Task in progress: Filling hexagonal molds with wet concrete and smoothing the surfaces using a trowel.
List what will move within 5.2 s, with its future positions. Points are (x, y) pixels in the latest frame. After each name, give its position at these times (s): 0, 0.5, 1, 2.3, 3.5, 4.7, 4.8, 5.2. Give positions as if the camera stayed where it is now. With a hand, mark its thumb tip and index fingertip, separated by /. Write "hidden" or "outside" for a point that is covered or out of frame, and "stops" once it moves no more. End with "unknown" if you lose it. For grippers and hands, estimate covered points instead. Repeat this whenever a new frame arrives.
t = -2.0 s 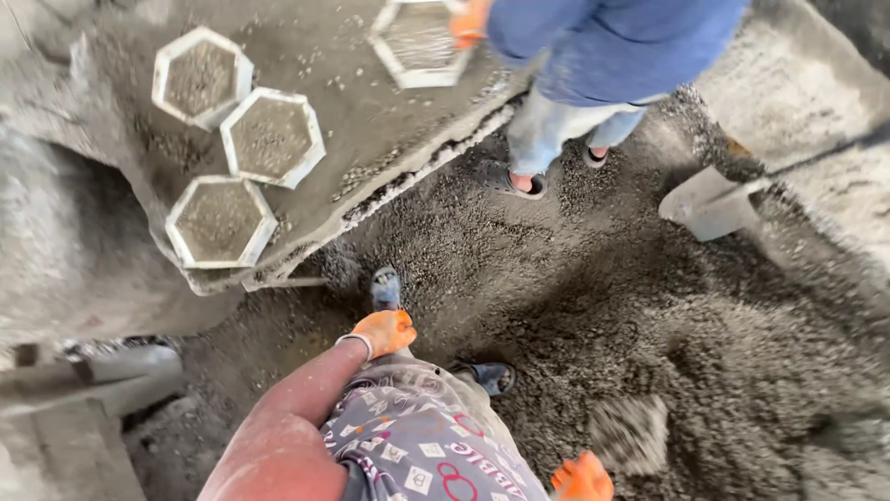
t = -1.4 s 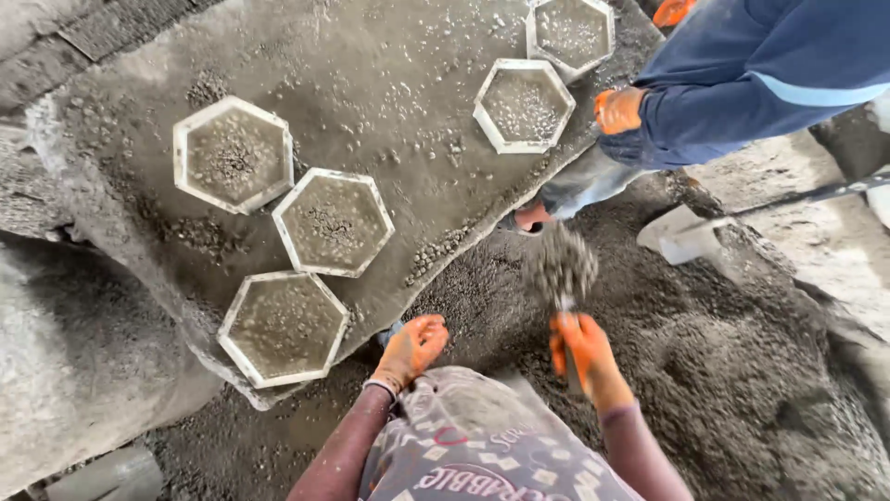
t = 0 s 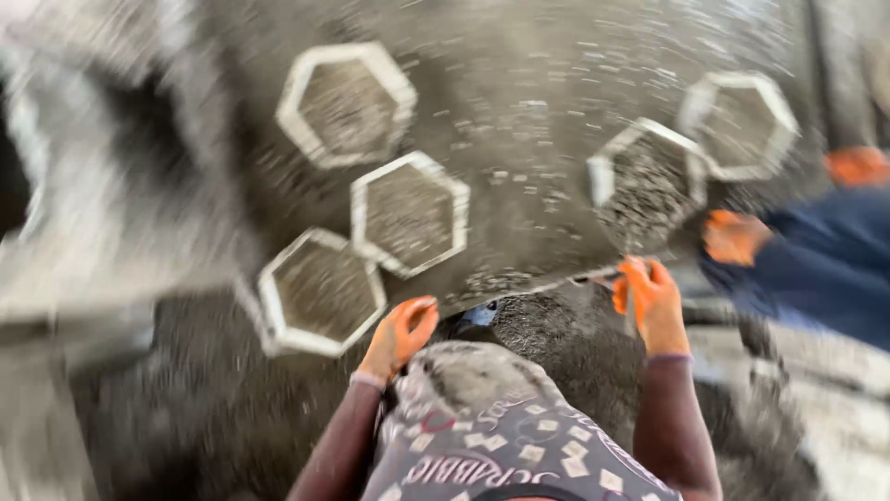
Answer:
metal trowel: (640, 230) (444, 136) (421, 132) (360, 164) (677, 204) (601, 311) (610, 329) (636, 321)
white hexagonal mold: (409, 213) (409, 213) (409, 213) (409, 213) (436, 245) (501, 230) (534, 216) (846, 137)
left hand: (430, 319)/(429, 305) (407, 322)/(405, 302) (376, 337)/(376, 321) (362, 312)/(360, 295) (386, 240)/(374, 234) (446, 255)/(435, 261) (485, 241)/(472, 247) (724, 230)/(720, 215)
right hand: (628, 260)/(621, 269) (451, 183)/(459, 190) (435, 165)/(442, 168) (383, 183)/(398, 201) (667, 231)/(653, 253) (609, 356)/(598, 361) (619, 365)/(607, 377) (630, 363)/(618, 373)

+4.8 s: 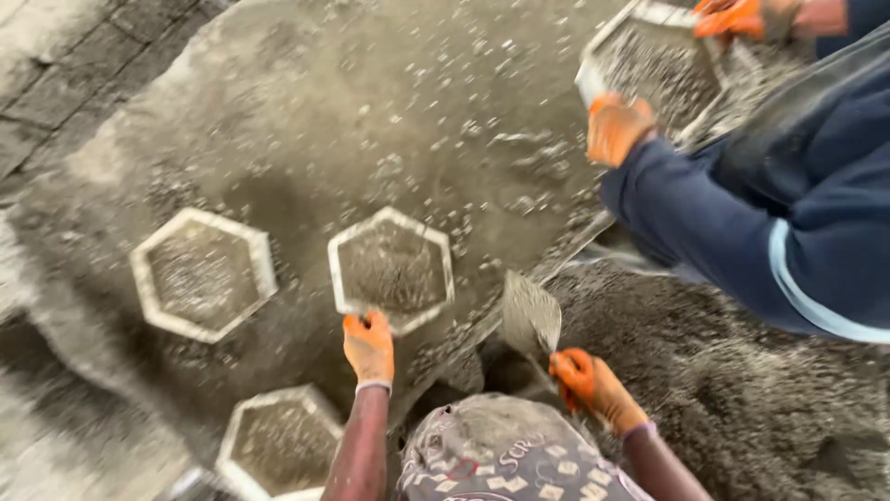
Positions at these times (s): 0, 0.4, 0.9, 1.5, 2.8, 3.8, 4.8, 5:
metal trowel: (533, 323) (553, 303) (489, 321) (508, 333) (255, 175) (91, 150) (301, 254) (323, 323)
white hexagonal mold: (203, 274) (203, 274) (194, 312) (292, 220) (404, 140) (404, 140) hidden hidden
white hexagonal mold: (391, 271) (607, 66) (607, 66) (607, 66) hidden hidden hidden hidden
white hexagonal mold: (282, 445) (282, 445) (282, 445) (282, 445) (415, 245) (484, 168) stops
left hand: (373, 307)/(368, 315) (556, 202)/(553, 184) (195, 366)/(181, 377) (298, 297)/(277, 286) (389, 301)/(374, 290) (196, 343)/(154, 347) (203, 352)/(170, 354) (243, 358)/(219, 355)
right hand: (552, 357)/(552, 370) (563, 348)/(560, 360) (516, 355)/(522, 364) (537, 373)/(539, 379) (305, 206)/(302, 182) (140, 163)/(121, 147) (370, 279)/(356, 259) (366, 320)/(362, 305)

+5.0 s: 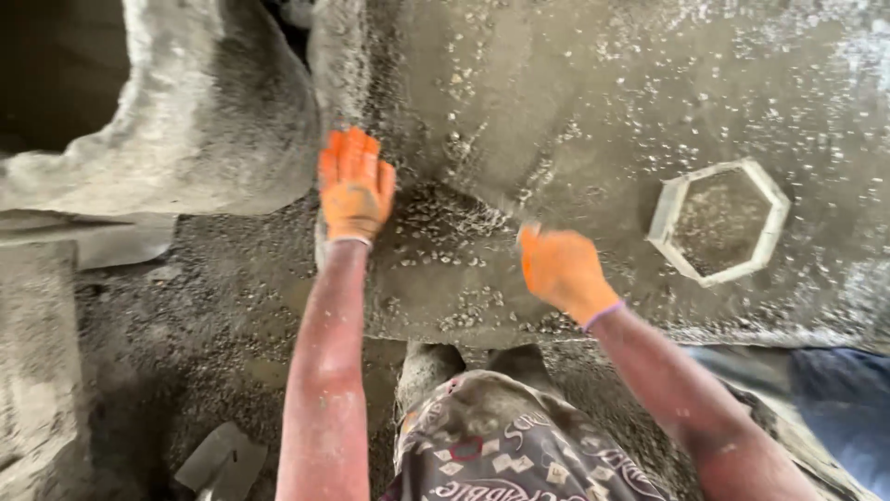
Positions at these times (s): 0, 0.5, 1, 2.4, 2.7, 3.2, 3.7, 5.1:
metal trowel: (489, 202) (472, 261) (454, 266) (766, 225) (759, 207) (640, 280) (494, 264) (849, 207)
left hand: (381, 157)/(365, 133) (403, 234)/(401, 212) (415, 247)/(407, 223) (531, 275)/(528, 255) (486, 260)/(482, 240) (413, 258)/(393, 237) (476, 254)/(461, 227) (650, 200)/(635, 185)
right hand: (534, 236)/(537, 221) (513, 320)/(515, 301) (480, 320)/(482, 313) (740, 280)/(723, 272) (712, 247)/(714, 252) (626, 323)/(624, 328) (500, 315)/(507, 310) (803, 244)/(813, 255)

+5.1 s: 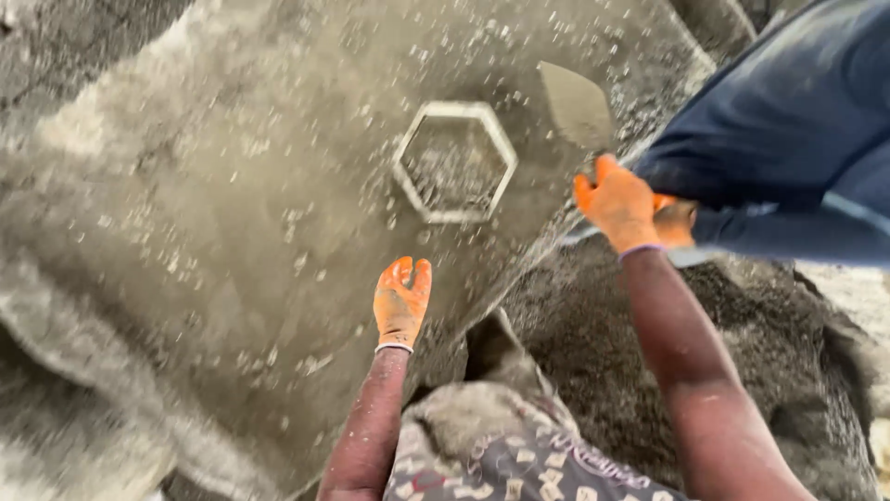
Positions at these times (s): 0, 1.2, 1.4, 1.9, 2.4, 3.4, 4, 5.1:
metal trowel: (581, 114) outside outside (469, 93) (511, 80) (435, 257) (359, 230) (354, 132)
white hexagonal mold: (455, 161) (302, 117) (293, 102) (258, 164) stops
left hand: (423, 266)/(407, 261) (237, 102)/(232, 133) (233, 116)/(231, 144) (328, 207)/(311, 203) (418, 169)/(396, 146) (424, 222)/(415, 196) (307, 338)/(289, 318) (323, 352)/(313, 337)
right hand: (578, 176)/(598, 173) outside outside (532, 135)/(526, 111) (551, 151)/(557, 133) (445, 288)/(442, 281) (398, 295)/(398, 285) (379, 163)/(393, 169)

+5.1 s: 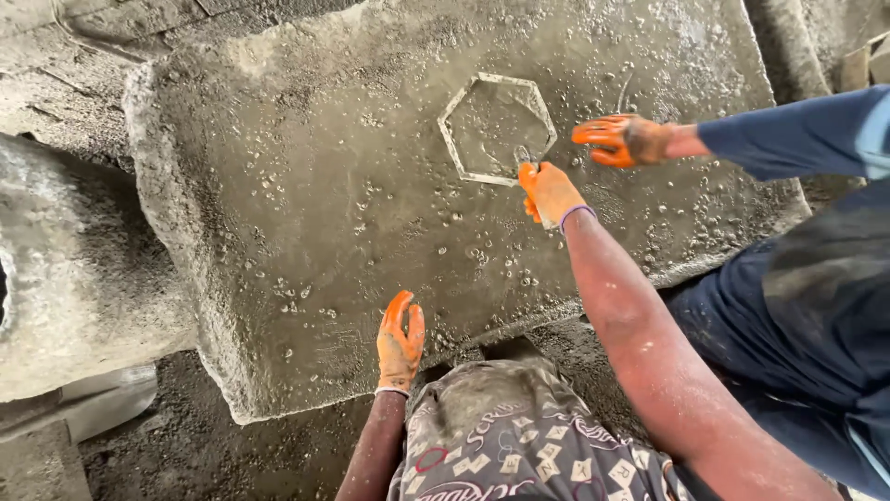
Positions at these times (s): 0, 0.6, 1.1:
metal trowel: (512, 136) (517, 158) (526, 278)
right hand: (523, 167)/(528, 177) (528, 188)/(537, 209) (536, 325)/(535, 335)

